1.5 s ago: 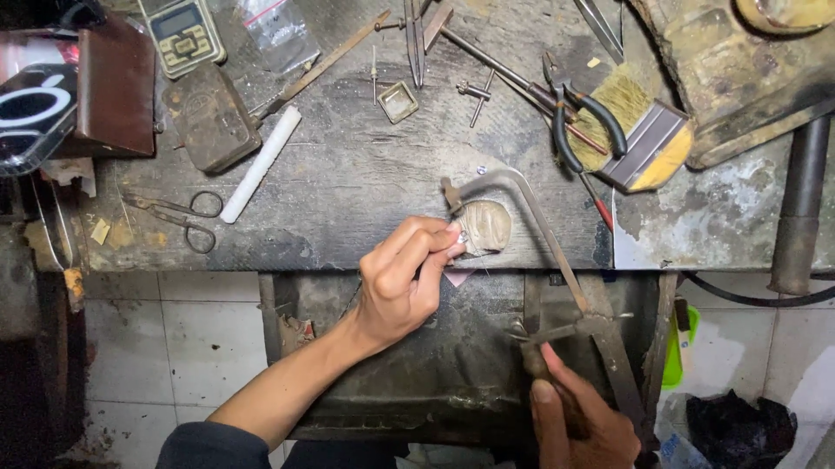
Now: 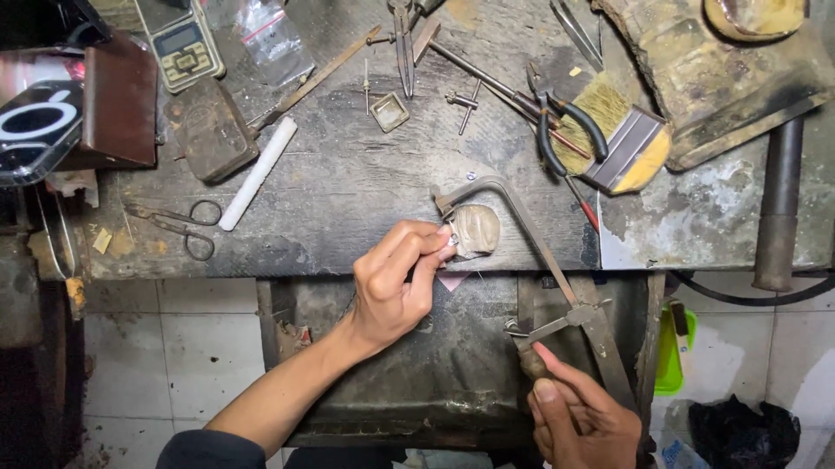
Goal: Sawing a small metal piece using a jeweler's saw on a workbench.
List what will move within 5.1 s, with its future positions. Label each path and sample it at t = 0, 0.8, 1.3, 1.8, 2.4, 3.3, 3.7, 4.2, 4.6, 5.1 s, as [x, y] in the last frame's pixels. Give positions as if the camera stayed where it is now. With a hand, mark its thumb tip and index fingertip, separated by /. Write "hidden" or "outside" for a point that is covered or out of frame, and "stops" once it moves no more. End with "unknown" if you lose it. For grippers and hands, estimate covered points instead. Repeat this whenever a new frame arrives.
jeweler's saw: [560, 279] [558, 280] [555, 281] [495, 287] [485, 280] [546, 283] [554, 283] [560, 281] [560, 280] [575, 277]
right hand: [539, 377]/[542, 341] [539, 380]/[539, 337] [540, 377]/[534, 338] [529, 356]/[529, 356] [531, 350]/[528, 343] [534, 363]/[543, 342] [533, 368]/[540, 339] [537, 373]/[542, 342] [533, 369]/[539, 335] [553, 376]/[552, 338]

